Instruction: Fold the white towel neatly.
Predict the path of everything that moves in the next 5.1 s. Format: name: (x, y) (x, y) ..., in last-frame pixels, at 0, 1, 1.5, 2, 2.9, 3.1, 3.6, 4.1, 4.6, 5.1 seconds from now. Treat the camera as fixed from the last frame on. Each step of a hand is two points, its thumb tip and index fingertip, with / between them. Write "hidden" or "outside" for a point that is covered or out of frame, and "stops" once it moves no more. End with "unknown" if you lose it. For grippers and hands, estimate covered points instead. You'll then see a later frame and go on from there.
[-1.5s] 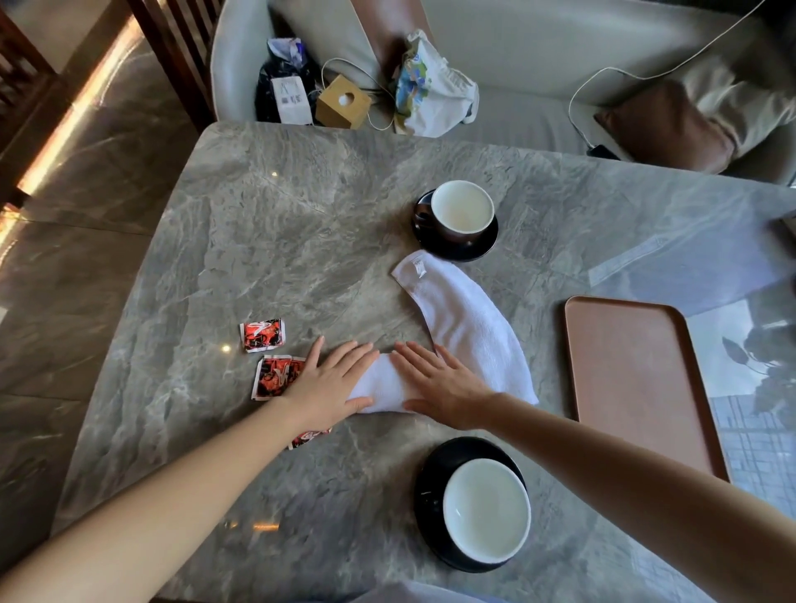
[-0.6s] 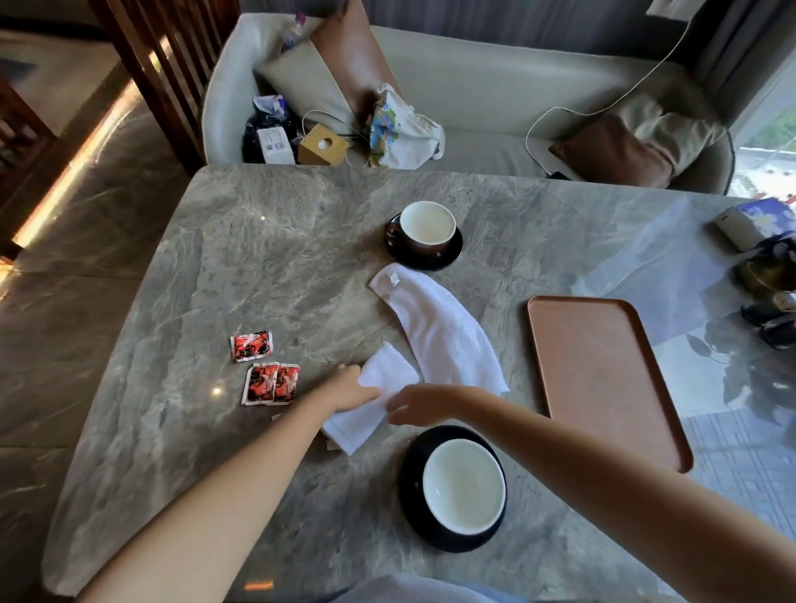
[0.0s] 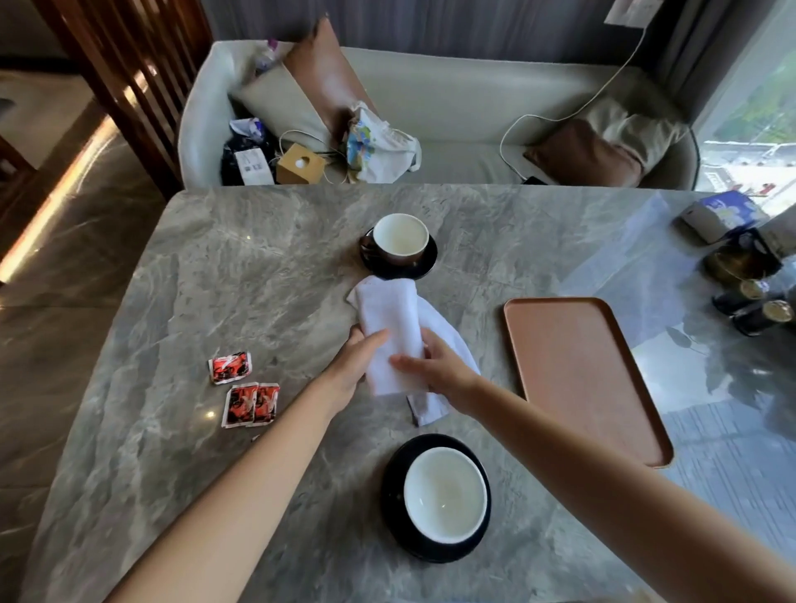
white towel: (391, 336) (455, 246) (443, 252) (444, 251) (457, 251) stops
white towel with label: (442, 342) (442, 342) (442, 342) (442, 342) (415, 335) (411, 337) (385, 345) (369, 371) (365, 354) (312, 230)
left hand: (387, 329)/(383, 324) (460, 274)/(443, 243) (472, 307)/(461, 267) (475, 309)/(463, 270) (443, 413)/(441, 374) (415, 391)/(428, 374) (385, 383)/(393, 399) (322, 358)/(340, 354) (235, 307)/(250, 315) (154, 136)/(174, 148)
right hand: (388, 358)/(393, 342) (457, 243)/(467, 233) (454, 245)/(444, 223) (449, 245)/(450, 227) (462, 352)/(454, 347) (454, 402)/(453, 372) (436, 376)/(419, 374) (406, 355)/(410, 362) (423, 318)/(441, 335) (446, 183)/(425, 194)

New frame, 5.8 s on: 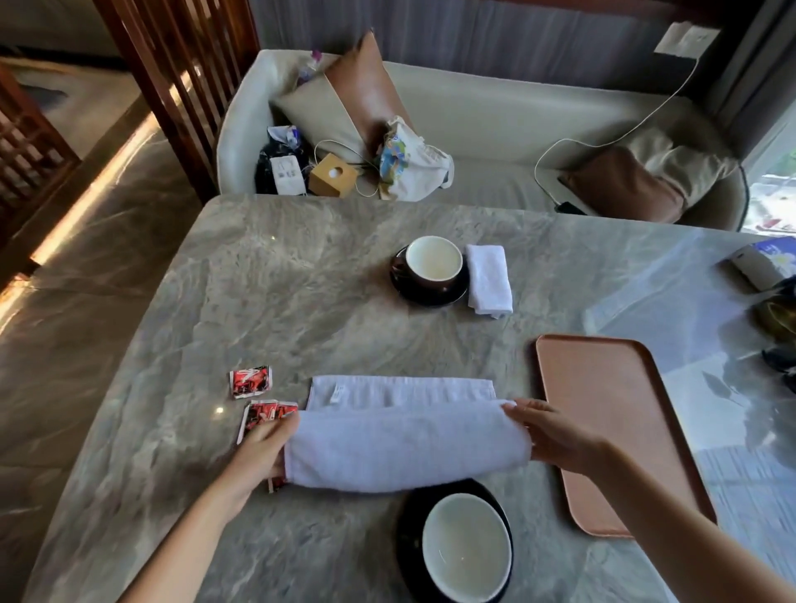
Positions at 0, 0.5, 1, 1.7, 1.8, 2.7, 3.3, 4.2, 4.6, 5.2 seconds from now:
white towel with label: (400, 435) (409, 425) (408, 427) (412, 406) (412, 408) (409, 408) (397, 396) (366, 389) stops
left hand: (298, 414)/(307, 419) (325, 369)/(324, 382) (336, 410)/(330, 404) (323, 410)/(320, 400) (321, 414)/(316, 401) (385, 409)/(347, 368) (394, 429)/(366, 385) (370, 453)/(357, 386) (364, 487)/(355, 459) (342, 494)/(342, 483)
right hand: (501, 406)/(490, 412) (494, 380)/(492, 394) (487, 399)/(498, 398) (510, 429)/(511, 405) (512, 433)/(510, 411) (466, 411)/(475, 371) (407, 399)/(402, 358) (415, 442)/(397, 401) (417, 471)/(412, 462) (400, 488)/(410, 449)

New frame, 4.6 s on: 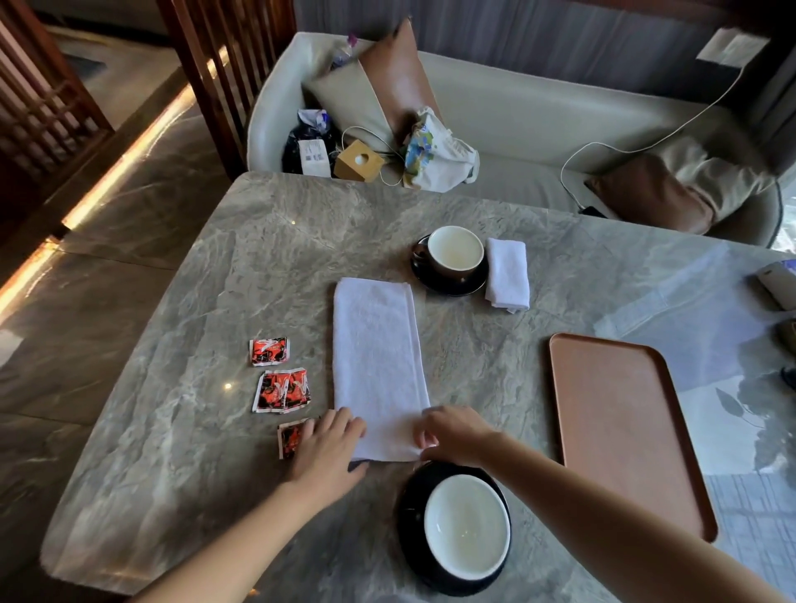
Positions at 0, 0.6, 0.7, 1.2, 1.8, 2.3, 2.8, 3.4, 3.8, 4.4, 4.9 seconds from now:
white towel with label: (378, 368) (377, 367) (377, 364) (371, 350) (370, 356) (370, 354) (373, 354) (378, 357) (375, 398) (378, 421) (379, 413)
left hand: (370, 461)/(364, 433) (349, 465)/(350, 454) (355, 429)/(356, 431) (334, 385)/(349, 383) (336, 395)/(345, 398) (335, 389)/(342, 395) (341, 428)/(335, 414) (347, 379)/(337, 376) (340, 402)/(336, 407) (340, 394)/(333, 387) (343, 369)/(341, 363)
right hand: (423, 452)/(419, 442) (405, 465)/(417, 430) (405, 463)/(414, 423) (418, 412)/(406, 397) (410, 419)/(406, 401) (409, 426)/(409, 416) (419, 398)/(423, 397) (438, 363)/(434, 360) (429, 397)/(427, 398) (415, 381)/(407, 374) (414, 371)/(411, 360)

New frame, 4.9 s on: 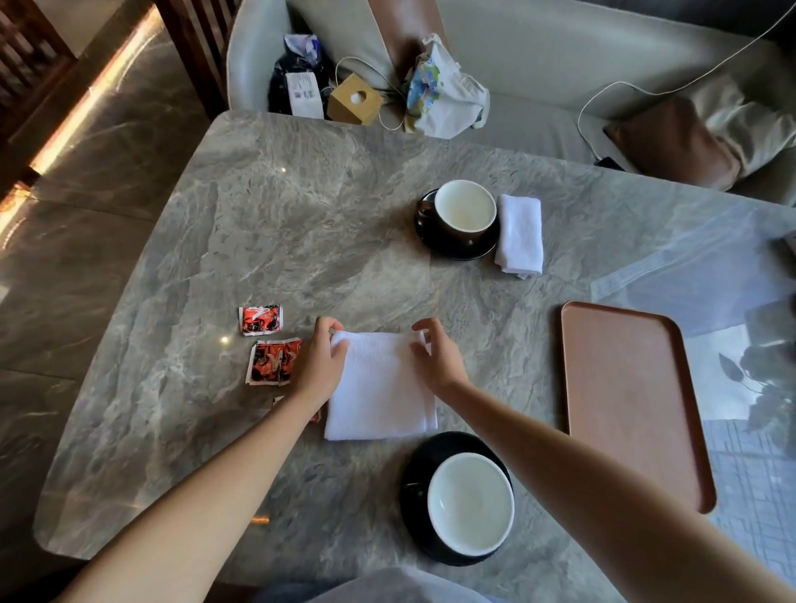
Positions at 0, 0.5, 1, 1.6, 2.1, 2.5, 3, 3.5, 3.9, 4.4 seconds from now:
white towel with label: (379, 385) (378, 387) (380, 385) (375, 386) (380, 386) (384, 384) (385, 360) (389, 352) (388, 350) (393, 347)
left hand: (341, 340)/(339, 333) (340, 337)/(338, 342) (340, 334)/(333, 338) (374, 392)/(358, 345) (379, 406)/(356, 351) (376, 430)/(361, 367) (377, 427)/(372, 366) (379, 416)/(378, 356) (371, 410)/(377, 358) (356, 379)/(367, 361)
right hand: (417, 342)/(414, 330) (417, 336)/(410, 333) (416, 331)/(412, 323) (378, 416)/(378, 342) (393, 427)/(396, 344) (397, 404)/(391, 351) (430, 382)/(411, 356) (438, 404)/(416, 375) (433, 383)/(420, 368) (433, 376)/(429, 360)

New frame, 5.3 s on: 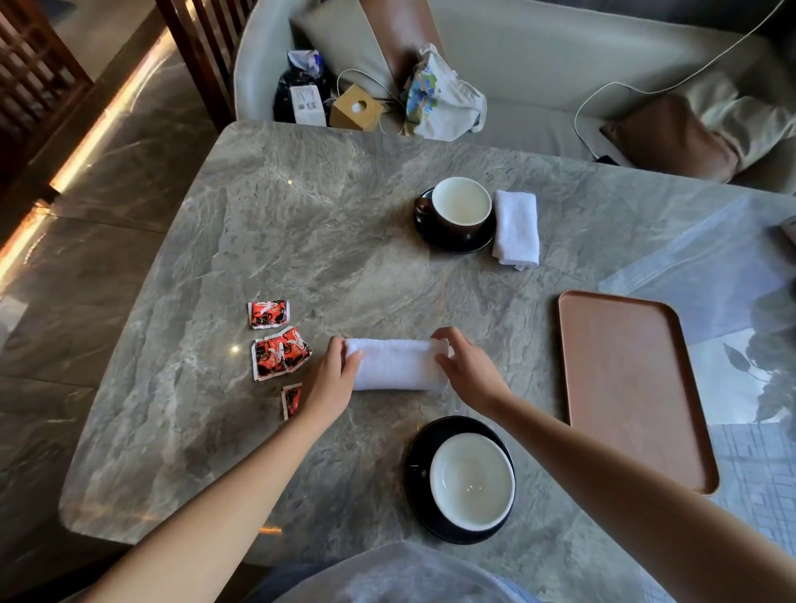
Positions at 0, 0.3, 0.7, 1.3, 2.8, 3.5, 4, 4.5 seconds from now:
white towel with label: (396, 364) (396, 359) (397, 358) (398, 360) (398, 360) (415, 371) (495, 352) (541, 401)
left hand: (357, 351)/(345, 361) (356, 343)/(345, 350) (357, 345)/(349, 338) (365, 358)/(367, 330) (372, 353)/(343, 336) (394, 356)/(389, 338) (469, 323)/(474, 304) (520, 353)/(522, 320)
right hand: (440, 355)/(434, 340) (441, 349)/(428, 329) (442, 344)/(431, 324) (436, 351)/(420, 319) (436, 344)/(448, 330) (448, 364)/(457, 350) (511, 352)/(471, 358) (560, 417)/(561, 418)

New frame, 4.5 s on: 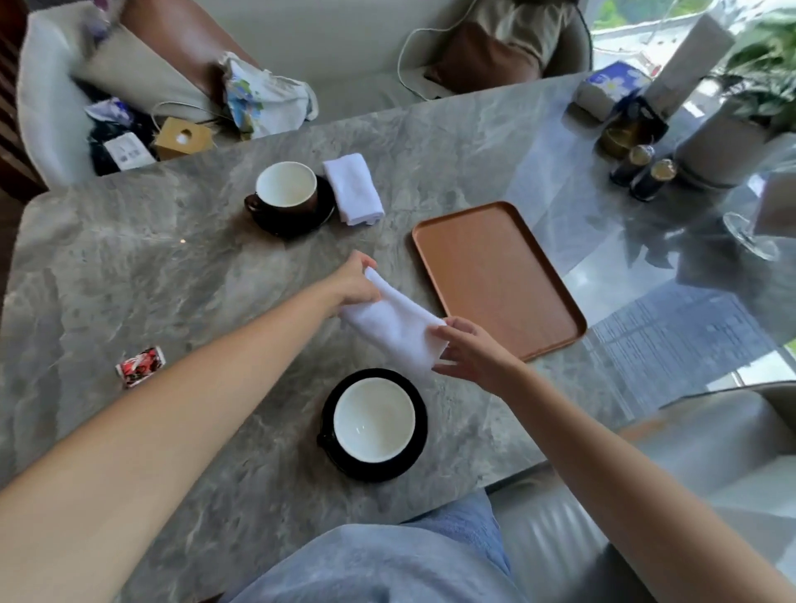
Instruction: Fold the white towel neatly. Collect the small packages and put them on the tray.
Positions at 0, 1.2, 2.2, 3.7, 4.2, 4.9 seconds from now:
white towel with label: (396, 323) (451, 391) (437, 406) stops
small red packet: (178, 387) (178, 387) (178, 387) (178, 387) (186, 394) (167, 433)
small red packet: (155, 408) (155, 408) (155, 408) (178, 432) (150, 445) (183, 447)
small red packet: (198, 425) (198, 425) hidden (191, 452) (180, 457) (194, 452)
left hand: (375, 293)/(371, 264) (427, 352)/(433, 338) (230, 373)/(176, 332) (167, 427)/(178, 421) (155, 445)/(152, 432) (154, 433)/(172, 420)
right hand: (428, 330)/(432, 331) (462, 391)/(491, 412) (274, 359)/(264, 301) (166, 425)/(149, 423) (189, 396)/(160, 375) (153, 418)/(150, 415)

